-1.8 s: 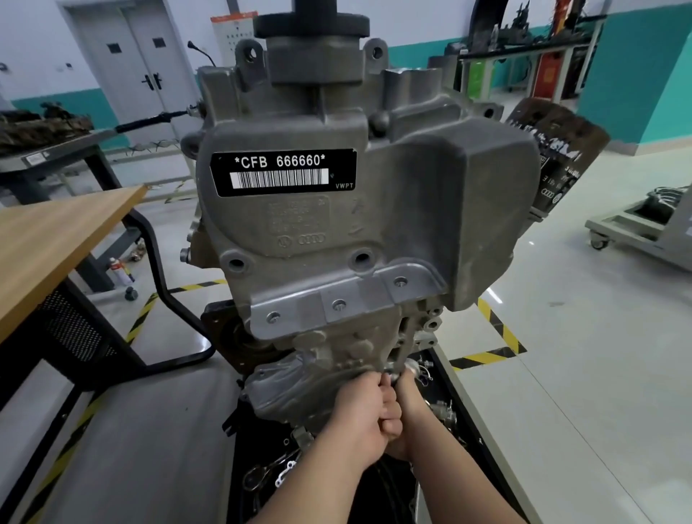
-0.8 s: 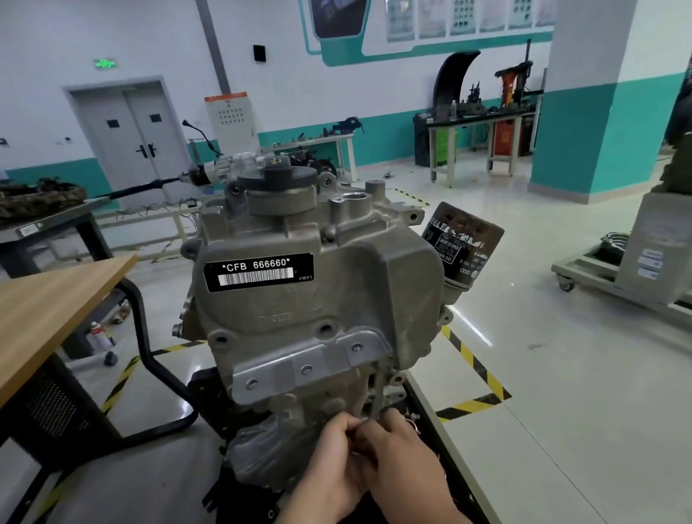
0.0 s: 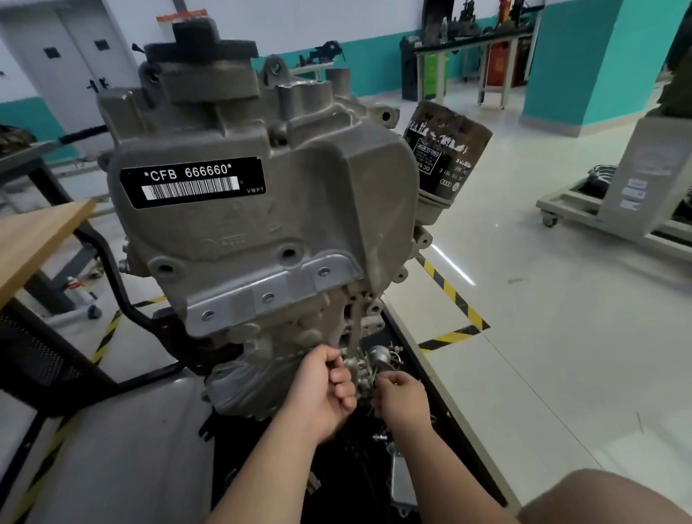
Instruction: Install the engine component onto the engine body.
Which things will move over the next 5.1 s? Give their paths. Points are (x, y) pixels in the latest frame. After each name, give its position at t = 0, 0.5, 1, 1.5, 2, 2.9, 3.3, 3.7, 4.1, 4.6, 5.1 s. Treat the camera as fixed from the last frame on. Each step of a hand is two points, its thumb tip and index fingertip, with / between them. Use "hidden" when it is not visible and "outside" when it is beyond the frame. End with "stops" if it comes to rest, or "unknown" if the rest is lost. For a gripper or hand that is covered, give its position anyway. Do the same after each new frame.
small steel bolt: (374, 378) (363, 369) stops
right hand: (380, 386)/(373, 386) (365, 379)/(365, 380) (361, 363)/(361, 376) (358, 372)/(362, 381) (365, 366)/(362, 386) (365, 361)/(358, 378) (357, 366)/(350, 376) (367, 363)/(360, 383) stops

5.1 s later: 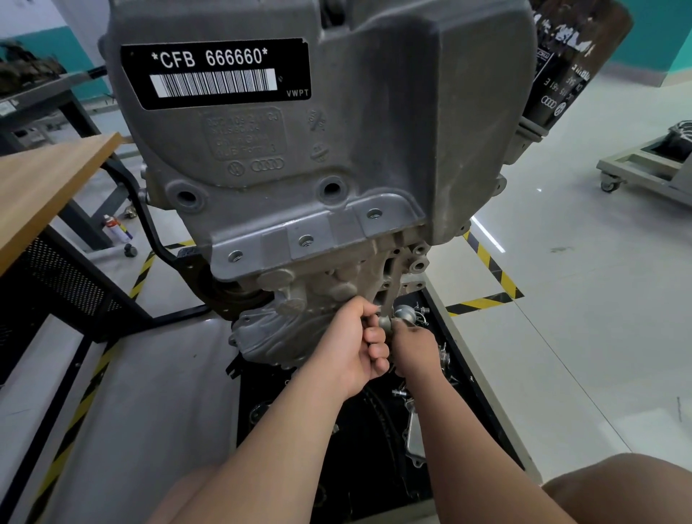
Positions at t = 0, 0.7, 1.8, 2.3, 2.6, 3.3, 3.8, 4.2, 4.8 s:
left hand: (378, 310)/(373, 322) (377, 311)/(372, 322) (377, 312)/(372, 322) (377, 315)/(375, 324) (364, 334)/(382, 332) (212, 109)/(297, 98) outside outside outside
right hand: (397, 322)/(390, 343) (395, 322)/(388, 343) (392, 326)/(393, 344) (391, 325)/(388, 338) (385, 319)/(377, 333) (223, 192)/(170, 167) outside outside outside

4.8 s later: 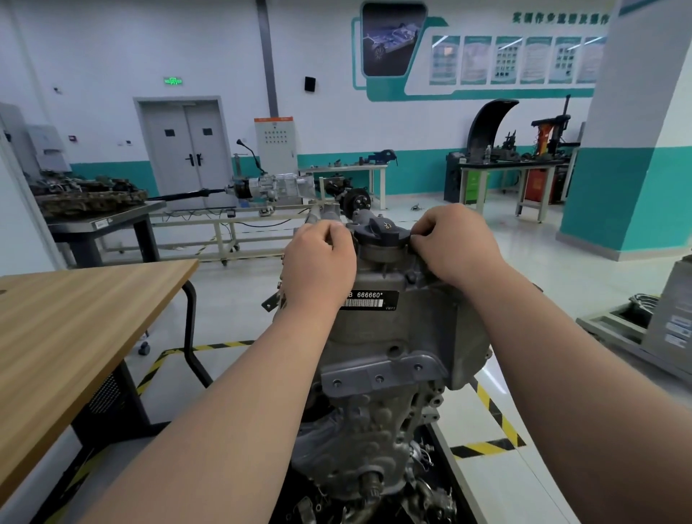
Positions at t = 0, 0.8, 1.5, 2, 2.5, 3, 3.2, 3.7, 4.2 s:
left hand: (329, 220)/(343, 234) (369, 273)/(325, 236) (372, 270)/(328, 237) (345, 240)/(341, 231) (358, 234)/(356, 235) (353, 228)/(336, 235) (340, 226)/(330, 235) (334, 227)/(336, 231) (343, 228)/(341, 233)
right hand: (412, 233)/(407, 239) (351, 219)/(349, 221) (353, 223)/(347, 231) (357, 223)/(364, 220) (380, 197)/(374, 213) (395, 210)/(387, 219) stops

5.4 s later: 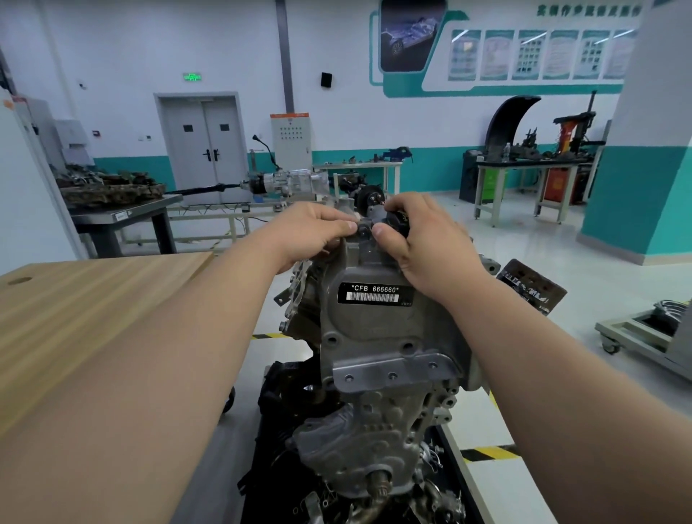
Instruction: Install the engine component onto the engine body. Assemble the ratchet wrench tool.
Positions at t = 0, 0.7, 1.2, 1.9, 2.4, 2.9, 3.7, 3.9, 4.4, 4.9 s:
small steel bolt: (363, 229) (348, 226) hidden hidden hidden hidden hidden hidden hidden hidden
left hand: (354, 226)/(363, 226) (328, 217)/(357, 235) (327, 222)/(356, 244) (325, 222)/(349, 250) (31, 436)/(40, 399) outside outside outside outside outside
right hand: (373, 223)/(384, 205) (367, 224)/(362, 224) (358, 219)/(356, 207) (358, 218)/(362, 213) outside outside outside outside outside outside

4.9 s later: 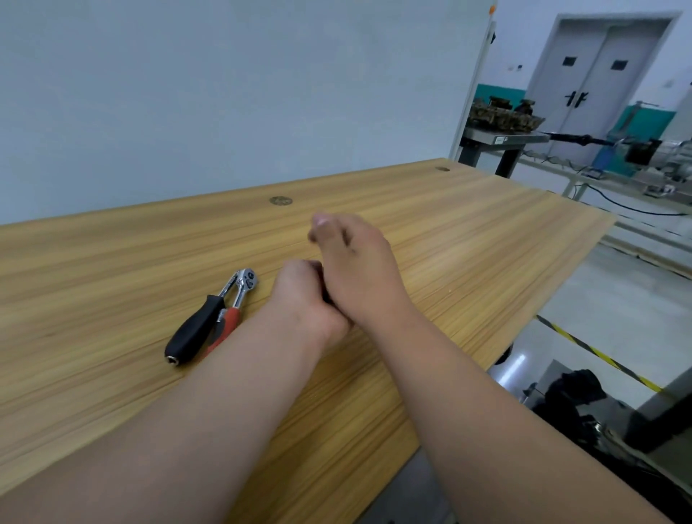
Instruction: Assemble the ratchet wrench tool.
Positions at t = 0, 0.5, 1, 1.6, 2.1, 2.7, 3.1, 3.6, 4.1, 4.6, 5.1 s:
red-handled ratchet wrench: (231, 313) (232, 311) (265, 315) (299, 305) (377, 322) (406, 357) (430, 353) (463, 374) (501, 398) (534, 417) (508, 419)
black-handled socket driver: (199, 325) (199, 325) (210, 328) (231, 316) (223, 315) (344, 256) (403, 304) (428, 326) (431, 323) (456, 320) (449, 316)
left hand: (334, 260)/(349, 251) (227, 290)/(188, 301) (241, 310)/(207, 311) (265, 300)/(212, 309) (245, 303)/(184, 312) (346, 242)/(340, 261) (406, 276)/(401, 308) (429, 304)/(416, 336) (438, 309)/(435, 338) (455, 298)/(456, 331) (454, 297)/(452, 327)
right hand: (318, 211)/(309, 246) (212, 310)/(239, 311) (258, 313)/(285, 317) (317, 324)/(316, 320) (353, 316)/(360, 351) (399, 317)/(388, 340) (437, 350)/(438, 395) (444, 371)/(487, 419) (485, 337)/(467, 390) (525, 345)/(490, 365) (522, 328)/(494, 334)

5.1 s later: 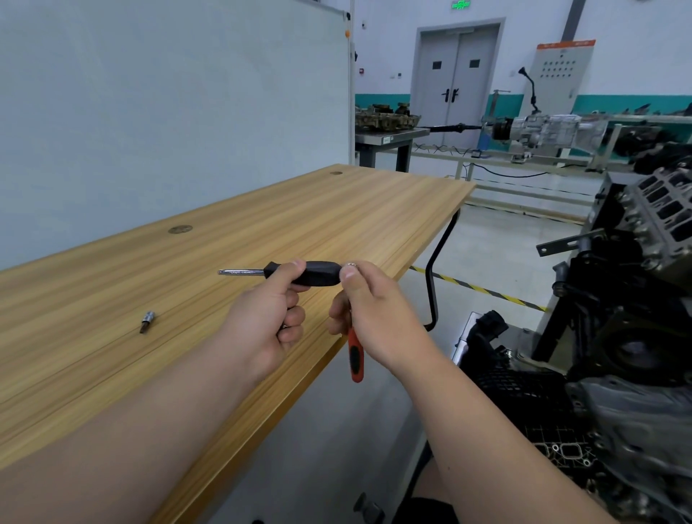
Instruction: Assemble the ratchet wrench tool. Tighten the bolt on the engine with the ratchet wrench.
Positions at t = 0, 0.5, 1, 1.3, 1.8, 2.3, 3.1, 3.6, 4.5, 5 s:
red-handled ratchet wrench: (354, 333) (361, 352) (421, 362) (593, 360) outside outside outside outside hidden outside
black-handled socket driver: (299, 273) (322, 275) (404, 275) (529, 277) outside outside outside (684, 434) outside outside
small socket bit: (147, 322) (147, 322) (177, 312) (470, 263) (644, 373) (648, 376) (632, 407) (627, 371) outside outside
handful of bolts: hidden hidden hidden hidden (568, 392) (576, 401) (545, 428) (653, 392) outside hidden
left hand: (302, 259)/(308, 282) (326, 267)/(323, 299) (173, 305)/(152, 321) (426, 264)/(431, 285) (589, 369)/(588, 380) (603, 369)/(590, 384) (566, 387)/(565, 407) (554, 348)/(565, 377) outside outside
right hand: (343, 265)/(327, 275) (329, 288)/(327, 271) (416, 282)/(411, 277) (543, 287)/(547, 277) outside outside outside outside outside outside

